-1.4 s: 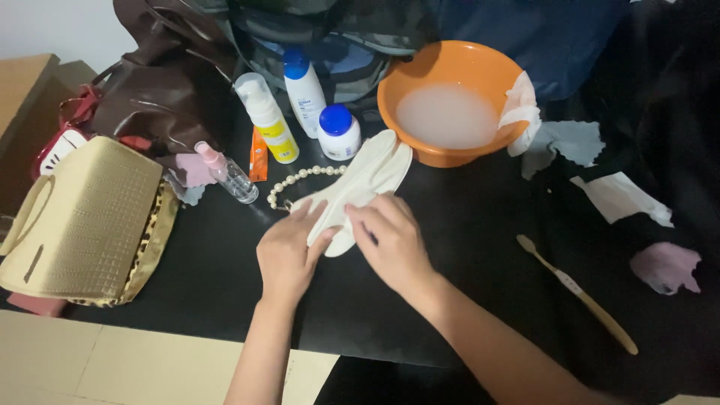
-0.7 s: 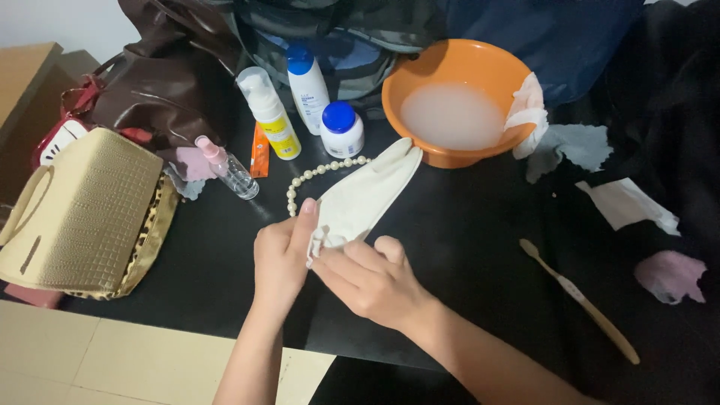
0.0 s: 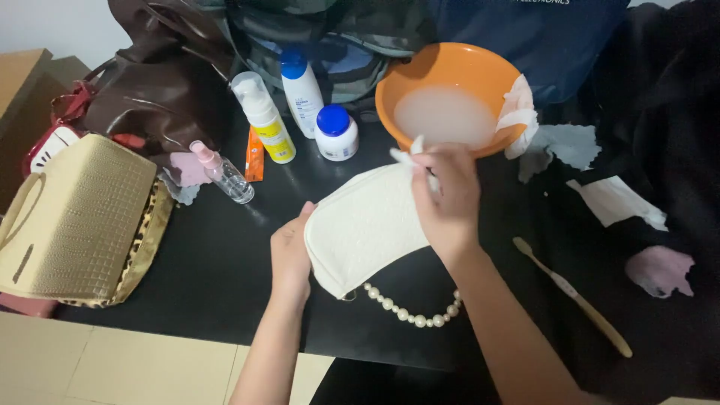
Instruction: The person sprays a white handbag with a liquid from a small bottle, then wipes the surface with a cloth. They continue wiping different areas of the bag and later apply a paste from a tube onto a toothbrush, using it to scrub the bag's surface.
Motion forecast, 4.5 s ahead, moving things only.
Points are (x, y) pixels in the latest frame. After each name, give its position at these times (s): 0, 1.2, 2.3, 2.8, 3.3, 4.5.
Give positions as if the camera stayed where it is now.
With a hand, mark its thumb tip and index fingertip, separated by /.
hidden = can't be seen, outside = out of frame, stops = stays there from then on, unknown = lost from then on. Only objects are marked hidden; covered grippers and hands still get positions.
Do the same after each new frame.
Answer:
white handbag with pearl strap: (366, 225) (356, 212) (353, 205) (342, 212) (348, 213) (349, 212)
crumpled white wipe: (414, 160) hidden (316, 217) (395, 182) (416, 193) hidden
left hand: (304, 208)/(322, 238) (290, 218)/(312, 224) (285, 219)/(305, 225) (280, 209)/(304, 216) (280, 212)/(304, 216) (285, 214)/(307, 222)
right hand: (418, 164)/(418, 162) (338, 235)/(313, 218) (315, 264)/(293, 240) (387, 194)/(393, 178) (415, 200)/(420, 205) (347, 240)/(328, 232)

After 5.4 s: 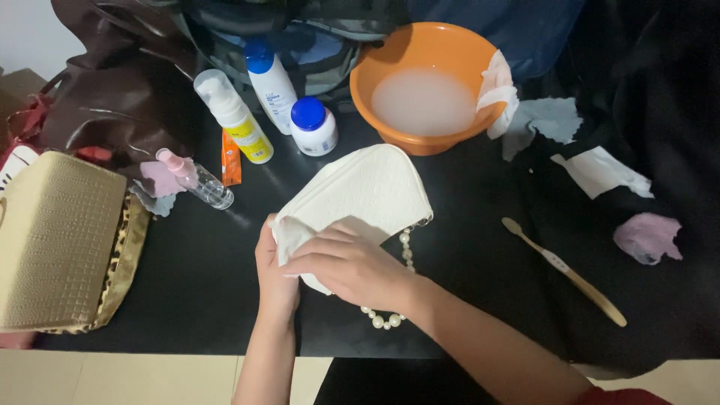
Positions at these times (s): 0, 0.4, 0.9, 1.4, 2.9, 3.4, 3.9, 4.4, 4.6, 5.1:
white handbag with pearl strap: (354, 206) (345, 217) (351, 207) (343, 218) (341, 214) (338, 220) (338, 215) (344, 212) stops
crumpled white wipe: (292, 237) (378, 139) (294, 224) (376, 148) (365, 256) (368, 161) (385, 188) (375, 296) (417, 207) (559, 166)
right hand: (310, 260)/(283, 265) (405, 164)/(379, 151) (313, 252)/(284, 251) (384, 176)/(366, 154) (364, 224)/(361, 233) (399, 164)/(397, 152) (377, 194)/(370, 179) (380, 285)/(364, 285) (450, 193)/(440, 183) (573, 184)/(599, 154)

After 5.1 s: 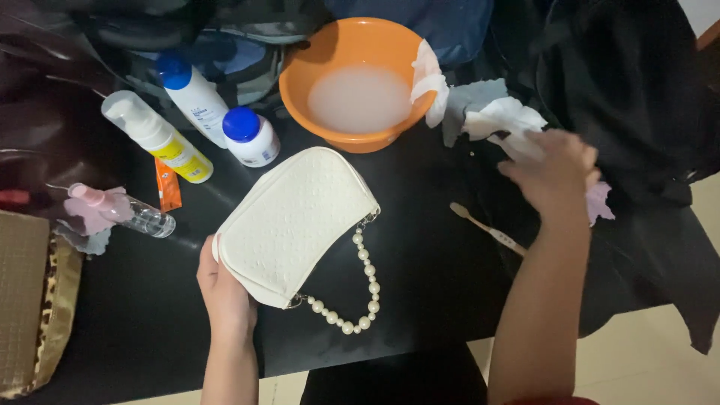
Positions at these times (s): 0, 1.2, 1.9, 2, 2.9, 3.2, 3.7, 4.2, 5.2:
folded white tissue: (524, 146) (551, 123) (330, 201) (298, 212) (391, 157) (314, 233) (340, 245) (339, 203) (345, 183)
left hand: (237, 240)/(243, 248) (229, 241)/(241, 245) (219, 240)/(247, 244) stops
right hand: (508, 163)/(528, 131) (555, 120)/(550, 125) (318, 210)/(298, 182) (280, 267)/(244, 253) (408, 155)/(397, 154) (298, 275)/(294, 275) (333, 203)/(332, 200) (352, 174)/(362, 181) (352, 197)/(340, 197)

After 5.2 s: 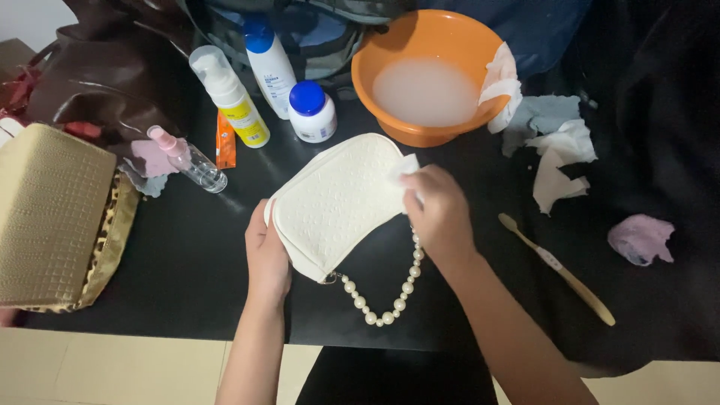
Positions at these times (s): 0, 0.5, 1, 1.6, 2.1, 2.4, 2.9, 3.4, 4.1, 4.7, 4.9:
white handbag with pearl strap: (338, 205) (334, 204) (342, 204) (342, 203) (345, 201) (344, 207) (337, 204) (340, 199) (360, 221) (345, 231) (345, 229)
folded white tissue: (404, 171) (387, 172) (339, 261) (326, 255) (304, 261) (383, 141) (351, 240) (346, 256) (417, 127) (373, 165) (375, 164)
left hand: (273, 202)/(296, 211) (273, 199)/(298, 212) (273, 201)/(294, 213) (275, 201)/(294, 214) (276, 202)/(297, 214) (276, 203)/(297, 216) (276, 199)/(299, 213) (270, 212)/(286, 217) (325, 272)/(333, 251) (305, 232)/(264, 206) (285, 197)/(299, 197)
right hand: (407, 186)/(395, 184) (393, 186)/(376, 184) (349, 245)/(337, 250) (338, 236)/(332, 244) (325, 249)/(309, 259) (397, 155)/(384, 150) (358, 230)/(346, 233) (358, 252)/(349, 260) (428, 131)/(430, 130) (387, 180)/(371, 176) (387, 178)/(375, 177)

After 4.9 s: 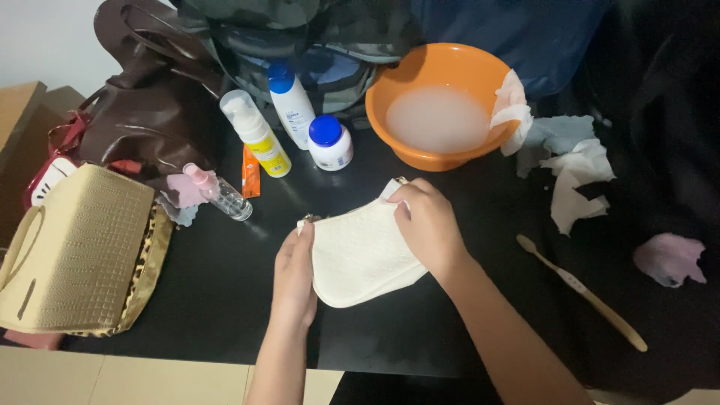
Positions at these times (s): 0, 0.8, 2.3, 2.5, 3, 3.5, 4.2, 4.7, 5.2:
white handbag with pearl strap: (364, 254) (376, 240) (377, 247) (372, 246) stops
folded white tissue: (391, 191) (320, 238) (395, 186) (412, 210) (426, 217) (437, 225) (634, 136) (602, 167) (602, 167)
left hand: (307, 225)/(319, 225) (290, 216)/(318, 217) (328, 228)/(304, 202) (328, 227)/(302, 203) (323, 226)/(301, 205) (323, 226)/(301, 207) (324, 229)/(291, 200) (325, 233)/(298, 201) (287, 237)/(259, 218)
right hand: (403, 204)/(392, 204) (336, 249)/(320, 254) (410, 195)/(400, 199) (409, 212)/(402, 217) (433, 211)/(425, 211) (435, 230)/(430, 240) (639, 137)/(679, 120) (635, 171)/outside (442, 175)/(509, 148)

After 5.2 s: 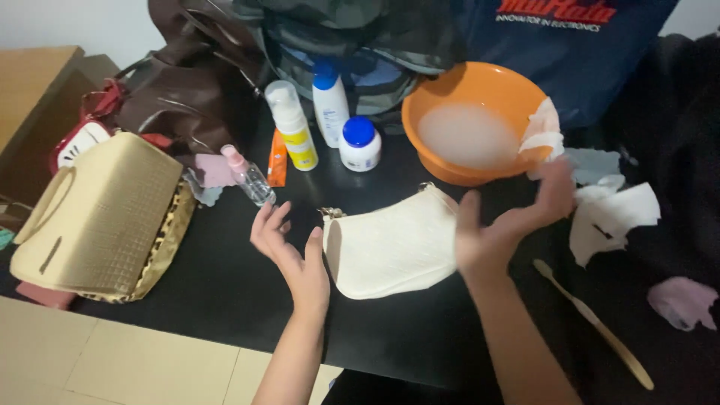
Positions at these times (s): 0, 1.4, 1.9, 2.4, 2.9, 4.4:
orange paste tube: (277, 160) (277, 160) (277, 160) (294, 149) (284, 113) (411, 189)
foam pump bottle with yellow label: (292, 126) (313, 127) stops
left hand: (314, 229)/(289, 207) (333, 156)/(301, 131) (306, 169)/(291, 142) (293, 175)/(291, 161) (287, 144)/(280, 136) (407, 200)/(392, 200)
right hand: (476, 189)/(551, 171) (420, 214)/(470, 154) (421, 206)/(468, 149) (419, 207)/(462, 149) (418, 207)/(454, 149) (439, 182)/(436, 164)

